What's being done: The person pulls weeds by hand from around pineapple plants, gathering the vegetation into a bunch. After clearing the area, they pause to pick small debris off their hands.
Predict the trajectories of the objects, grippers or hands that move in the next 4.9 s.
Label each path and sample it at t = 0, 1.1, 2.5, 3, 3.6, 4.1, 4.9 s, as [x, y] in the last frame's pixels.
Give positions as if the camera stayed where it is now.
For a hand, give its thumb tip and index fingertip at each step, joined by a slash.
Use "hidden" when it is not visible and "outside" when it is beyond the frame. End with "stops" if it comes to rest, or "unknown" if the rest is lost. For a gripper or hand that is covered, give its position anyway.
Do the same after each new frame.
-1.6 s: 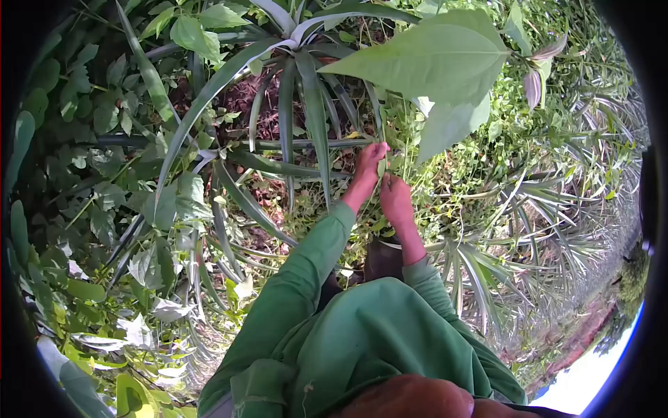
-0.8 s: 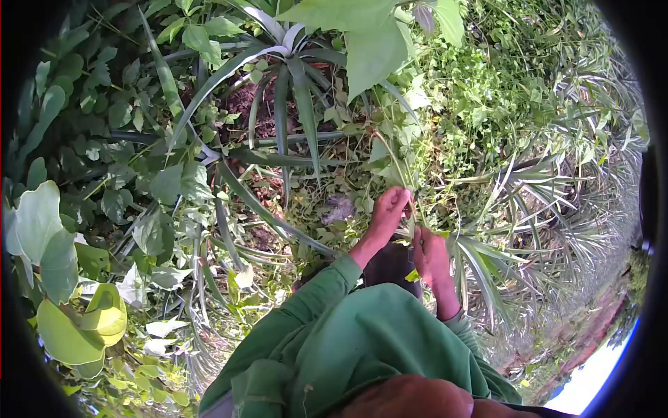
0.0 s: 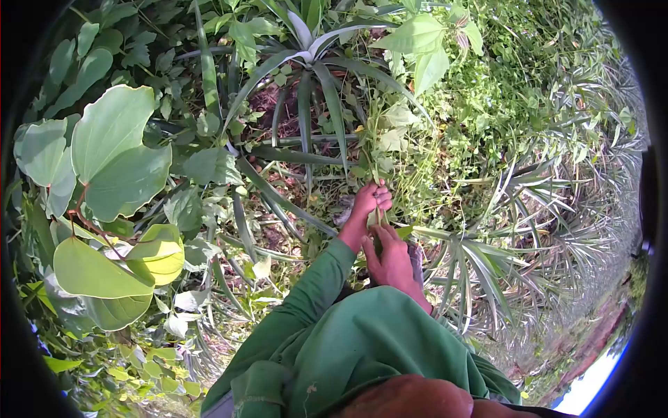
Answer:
leafy weed stems: [378, 193] [359, 219] [262, 337] hidden hidden hidden hidden
left hand: [377, 178]/[381, 182] [349, 267]/[345, 277] [290, 366]/[282, 365] [288, 366]/[275, 368] [303, 301]/[297, 301] [317, 286]/[312, 285] [371, 126]/[360, 111]
right hand: [369, 238]/[375, 227] [371, 196]/[359, 199] [365, 112]/[369, 100] [358, 110]/[364, 106] [356, 109]/[368, 109] [361, 115]/[374, 115] [363, 115]/[374, 116]

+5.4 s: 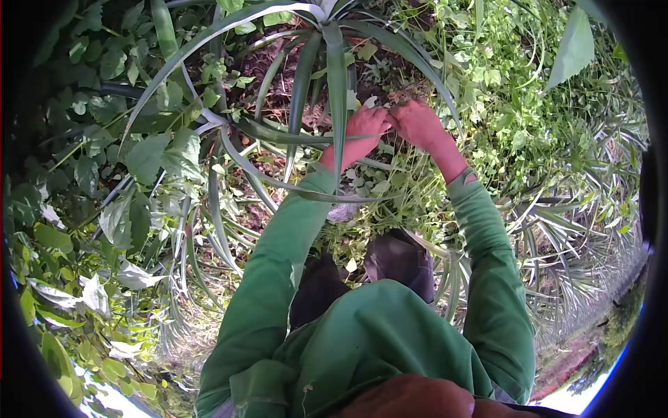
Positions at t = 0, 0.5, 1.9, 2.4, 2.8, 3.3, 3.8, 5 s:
long vine with rounded leaves: [384, 113] [380, 120] [345, 208] [316, 244] [281, 250] [294, 271] [274, 281] [268, 308]
left hand: [387, 126]/[384, 119] [384, 134]/[382, 132] [330, 214]/[324, 214] [307, 251]/[299, 253] [274, 267]/[267, 269] [275, 276]/[268, 277] [252, 283]/[247, 282] [255, 296]/[252, 292]
right hand: [387, 120]/[396, 122] [385, 128]/[388, 127] [351, 211]/[371, 211] [323, 259]/[343, 262] [292, 253]/[308, 238] [317, 289]/[343, 289] [294, 292]/[313, 285] [284, 324]/[287, 322]

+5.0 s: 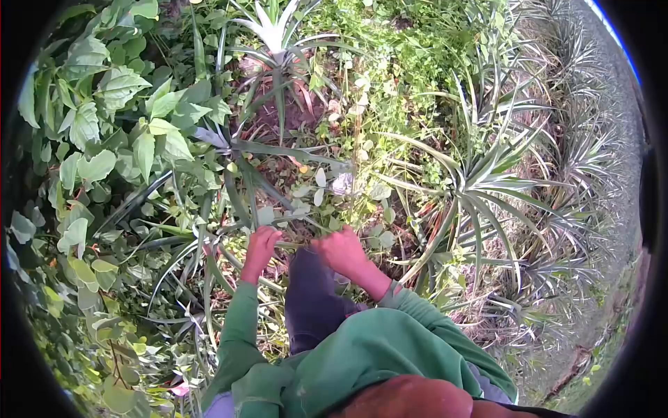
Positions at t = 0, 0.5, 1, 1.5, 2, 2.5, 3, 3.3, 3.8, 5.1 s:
long vine with rounded leaves: [297, 240] [353, 259] [373, 308] [447, 330] [419, 336] [443, 339] [419, 305] [420, 304] [451, 306] [464, 335]
left hand: [280, 233]/[277, 236] [349, 289]/[343, 289] [362, 336]/[352, 341] [429, 286]/[431, 263] [427, 323]/[421, 317] [435, 340]/[434, 335] [436, 341]/[438, 330] [439, 356]/[448, 347] [440, 330]/[460, 307] [478, 364]/[487, 351]
right hand: [320, 248]/[323, 250] [398, 264]/[406, 266] [403, 309]/[412, 313] [437, 360]/[441, 368] [460, 400]/[456, 407] [490, 323]/[473, 325] [417, 284]/[408, 284] [425, 299]/[412, 300] [455, 323]/[445, 330] [460, 331]/[461, 314]

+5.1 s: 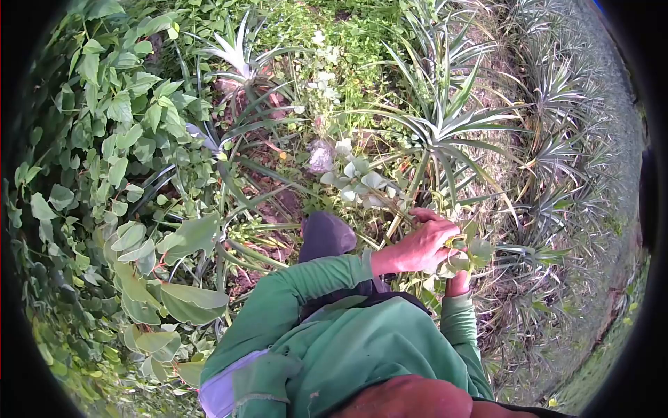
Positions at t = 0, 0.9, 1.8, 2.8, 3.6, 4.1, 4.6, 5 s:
long vine with rounded leaves: [438, 240] [463, 282] [493, 297] [511, 290] [493, 278] [510, 319] [466, 349] [472, 370]
left hand: [452, 254]/[456, 237] [424, 295]/[416, 279] [427, 253]/[429, 246] [437, 244]/[446, 214] [475, 278]/[488, 269] [459, 263]/[464, 241] [431, 253]/[431, 236] [441, 251]/[447, 229]
right hand: [443, 247]/[440, 232] [485, 312]/[479, 301] [535, 315]/[532, 305] [503, 276]/[491, 278] [475, 273]/[471, 262] [508, 346]/[503, 339] [491, 384]/[487, 379] [490, 405]/[488, 400]

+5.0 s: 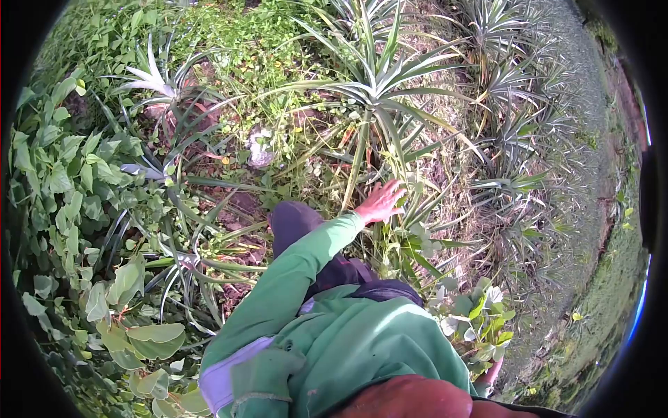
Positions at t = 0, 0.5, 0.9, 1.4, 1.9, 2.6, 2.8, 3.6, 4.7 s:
long vine with rounded leaves: [475, 322] [485, 325] [487, 318] [500, 290] [491, 197] [205, 239] [211, 306] [282, 331] hidden
left hand: [403, 212]/[404, 188] [403, 204]/[404, 179] [391, 207]/[388, 200] [371, 242]/[365, 241] [308, 245]/[309, 252] [197, 329]/[207, 328] [188, 353]/[197, 353] [297, 339]/[291, 341] [301, 356]/[296, 361]
right hand: [505, 353]/[501, 347] [510, 353]/[506, 348] [515, 348]/[510, 342] [531, 324]/[526, 315] [509, 241]/[501, 220] [226, 239]/[221, 229] [238, 304]/[235, 291] [264, 323]/[257, 316] [308, 233]/[299, 215]

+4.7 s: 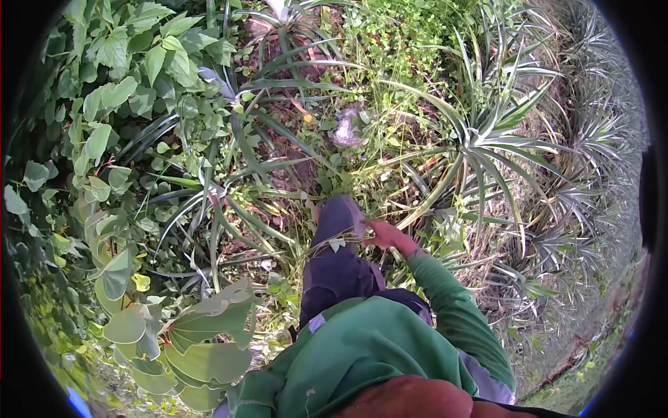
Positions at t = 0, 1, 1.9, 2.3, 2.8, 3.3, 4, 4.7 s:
bunch of thin grassy weeds: [402, 99] [402, 99] [400, 87] [398, 96] [403, 104] [381, 115] [387, 128] [340, 165]
left hand: [278, 339]/[269, 340] [280, 309]/[277, 317] unknown
right hand: [362, 245]/[362, 221] [326, 153]/[325, 139] [379, 83]/[403, 82] [379, 90]/[401, 96] [395, 88]/[393, 91] [371, 95]/[380, 102] [389, 101]/[397, 109] [331, 161]/[336, 170]

